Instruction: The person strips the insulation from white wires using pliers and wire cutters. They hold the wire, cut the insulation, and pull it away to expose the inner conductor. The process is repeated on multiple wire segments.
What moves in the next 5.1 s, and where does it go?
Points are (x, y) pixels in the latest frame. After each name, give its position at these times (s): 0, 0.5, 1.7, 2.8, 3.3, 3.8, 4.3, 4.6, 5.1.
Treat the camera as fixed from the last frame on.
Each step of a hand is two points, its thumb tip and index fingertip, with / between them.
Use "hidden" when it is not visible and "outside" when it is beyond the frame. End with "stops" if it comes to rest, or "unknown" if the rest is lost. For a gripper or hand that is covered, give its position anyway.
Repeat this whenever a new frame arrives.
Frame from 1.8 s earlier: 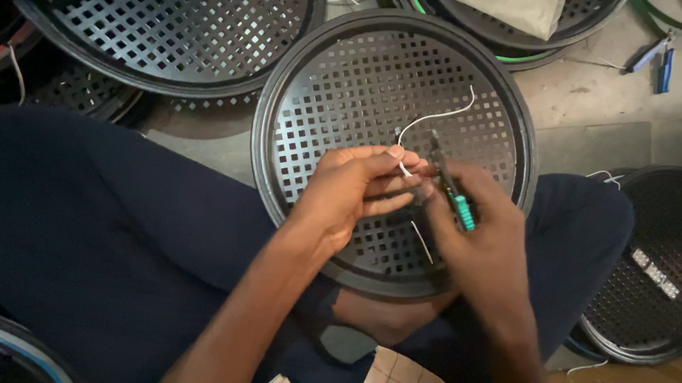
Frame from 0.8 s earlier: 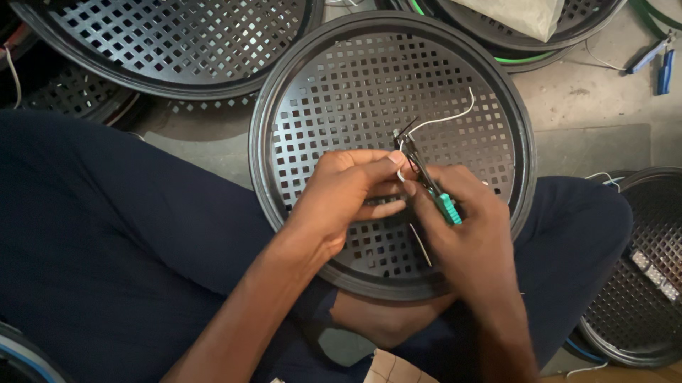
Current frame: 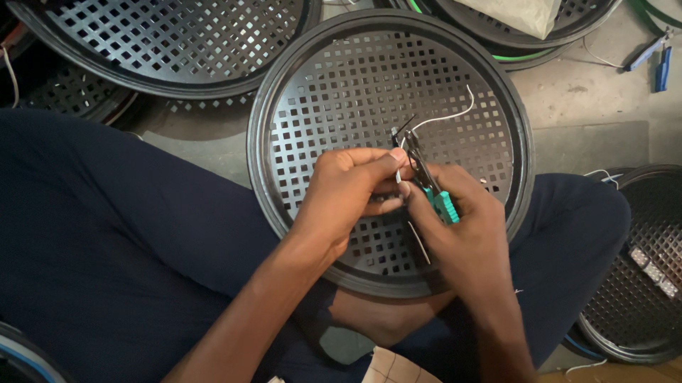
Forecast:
long white wire: (411, 130) (424, 125) (436, 133) (441, 129) (462, 133) (441, 127) (433, 118) (427, 119) (421, 107)
teal-handled wire stripper: (432, 186) (446, 178) (442, 175) (458, 156) (481, 158) (473, 154) (461, 154) (455, 159) (441, 164)
left hand: (398, 155)/(411, 170) (404, 155)/(401, 156) (420, 164)/(417, 151) (422, 157)/(424, 144) (425, 162)/(424, 145) (424, 155)/(424, 149) (417, 156)/(415, 147) (416, 154)/(412, 148) (412, 158)/(404, 156)
right hand: (407, 191)/(410, 164) (421, 178)/(429, 166) (426, 177)/(445, 149) (447, 153)/(423, 149) (455, 148)/(450, 145) (454, 144)/(441, 141) (429, 155)/(426, 152) (425, 156)/(422, 150) (419, 161)/(430, 146)

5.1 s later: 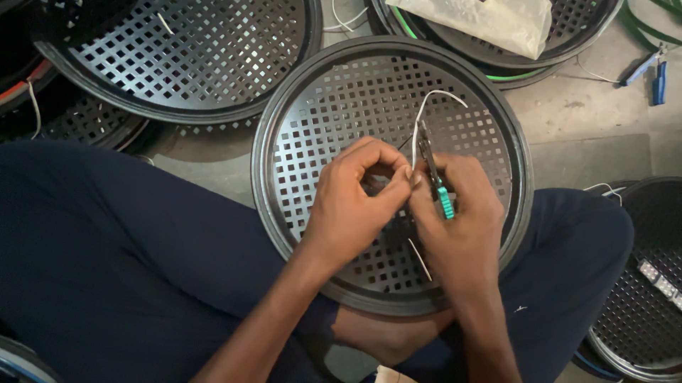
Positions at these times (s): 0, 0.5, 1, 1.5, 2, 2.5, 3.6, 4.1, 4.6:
long white wire: (416, 128) (417, 133) (419, 131) (418, 134) (423, 136) (419, 140) (427, 143) (433, 148) (448, 167)
teal-handled wire stripper: (437, 181) (438, 175) (450, 176) (447, 184) (455, 181) (449, 191) (454, 190) (452, 199) (480, 204)
left hand: (408, 176)/(402, 174) (411, 172)/(411, 172) (415, 170)/(409, 177) (414, 176)/(408, 178) (417, 176)/(408, 171) (418, 173)/(414, 176) (425, 189)/(423, 177) (429, 197)/(426, 188) (421, 190)/(418, 184)
right hand: (416, 178)/(425, 164) (419, 178)/(429, 169) (424, 174)/(420, 175) (425, 182)/(418, 185) (422, 181)/(419, 180) (427, 186)/(423, 190) (431, 191)/(436, 166) (429, 203)/(428, 189) (455, 197)/(470, 175)

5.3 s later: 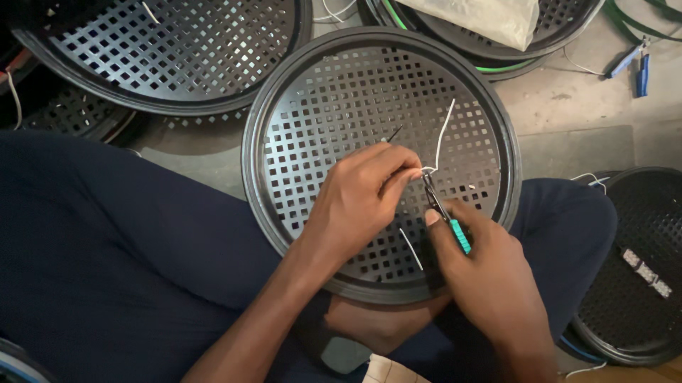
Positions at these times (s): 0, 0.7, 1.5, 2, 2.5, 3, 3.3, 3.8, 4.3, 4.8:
left hand: (416, 174)/(414, 164) (414, 174)/(411, 165) (413, 179)/(406, 176) (425, 190)/(400, 186) (426, 189)/(398, 187) (423, 188)/(396, 187) (422, 186)/(402, 183) (416, 184)/(410, 177) (417, 181)/(409, 177) (418, 175)/(413, 168)

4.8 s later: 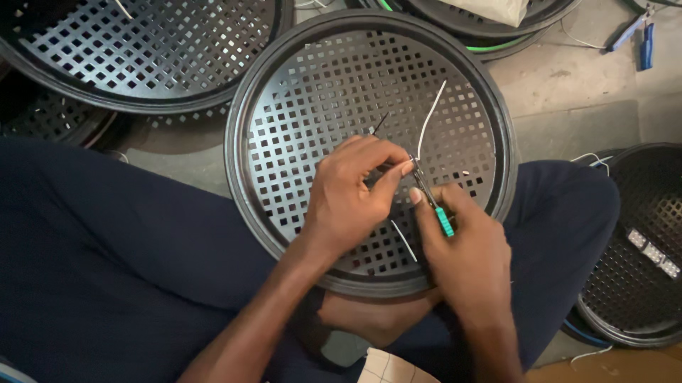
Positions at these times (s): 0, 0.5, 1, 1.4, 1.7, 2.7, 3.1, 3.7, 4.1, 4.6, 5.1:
long white wire: (419, 145) (420, 137) (420, 131) (416, 133) (419, 134) (429, 137) (424, 136) stops
teal-handled wire stripper: (434, 203) (422, 200) (415, 197) (411, 198) (413, 198) (430, 200) (432, 198) (424, 199) stops
left hand: (406, 169)/(401, 162) (403, 162)/(399, 158) (398, 161)/(396, 156) (396, 159)/(395, 156) (400, 159)/(397, 156) (405, 161)/(402, 160) (403, 162)/(400, 160) (399, 160)/(399, 155) stops
right hand: (414, 199)/(430, 206) (409, 193)/(417, 203) (404, 191)/(407, 199) (402, 197)/(403, 201) (400, 197)/(398, 207) (420, 197)/(435, 179) (414, 189)/(433, 200) (411, 186)/(419, 203) (407, 182)/(411, 200) (407, 185)/(418, 204) (406, 184)/(417, 198)

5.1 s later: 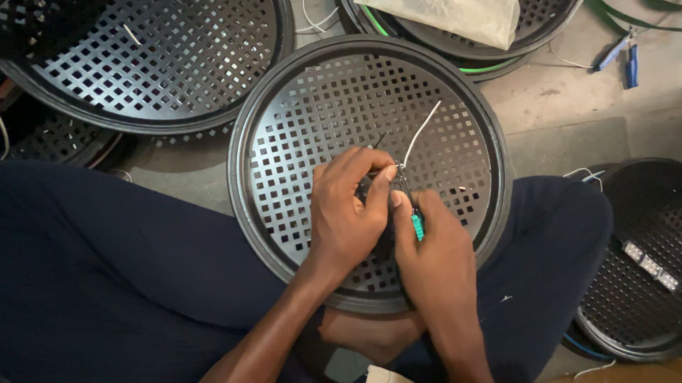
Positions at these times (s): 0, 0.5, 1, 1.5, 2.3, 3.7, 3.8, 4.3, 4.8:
teal-handled wire stripper: (413, 211) (415, 210) (417, 211) (419, 212) (415, 210) (400, 211) (398, 212) (394, 211) (392, 211)
left hand: (388, 175)/(386, 171) (390, 172)/(387, 169) (389, 169)/(388, 167) (380, 162)/(378, 162) stops
right hand: (397, 198)/(409, 211) (399, 197)/(402, 207) (400, 202)/(405, 203) (404, 208)/(396, 217) (396, 208)/(390, 219) (388, 203)/(390, 215) (387, 207)/(383, 214) (383, 203)/(371, 216) (381, 198)/(365, 216)

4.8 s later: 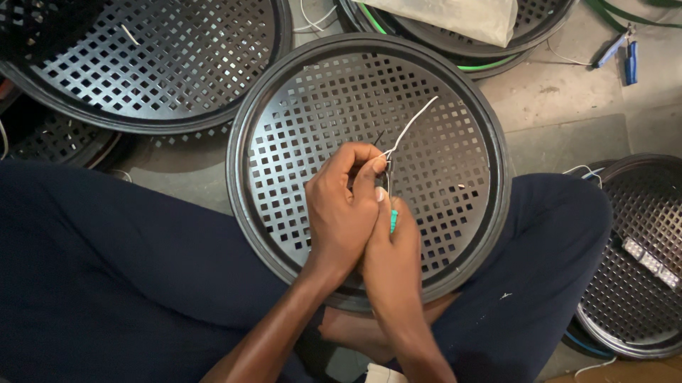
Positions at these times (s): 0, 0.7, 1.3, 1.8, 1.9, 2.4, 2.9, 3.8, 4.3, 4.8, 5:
long white wire: (399, 141) (394, 135) (405, 135) (410, 131) (408, 131) (401, 142) (392, 147) (396, 139) stops
teal-handled wire stripper: (392, 207) (391, 215) (555, 103) stops
blue-handled wire cutters: (622, 52) (622, 52) (622, 52) (623, 36) (620, 29) (546, 98) (389, 213) (393, 196) (389, 196) (387, 191) (386, 191)
left hand: (375, 162)/(376, 161) (371, 155)/(373, 158) (387, 158)/(378, 158) (390, 159)/(385, 159) (387, 156)/(384, 156) (378, 157)/(379, 158) (368, 157)/(369, 157) stops
right hand: (380, 195)/(365, 213) (397, 205)/(368, 211) (537, 90)/(569, 76) (595, 34)/(644, 36) (593, 34)/(640, 34) (580, 82)/(549, 89) (391, 190)/(373, 203) (389, 187)/(367, 196) (384, 187)/(369, 204) (390, 181)/(373, 210) (389, 181)/(370, 208)

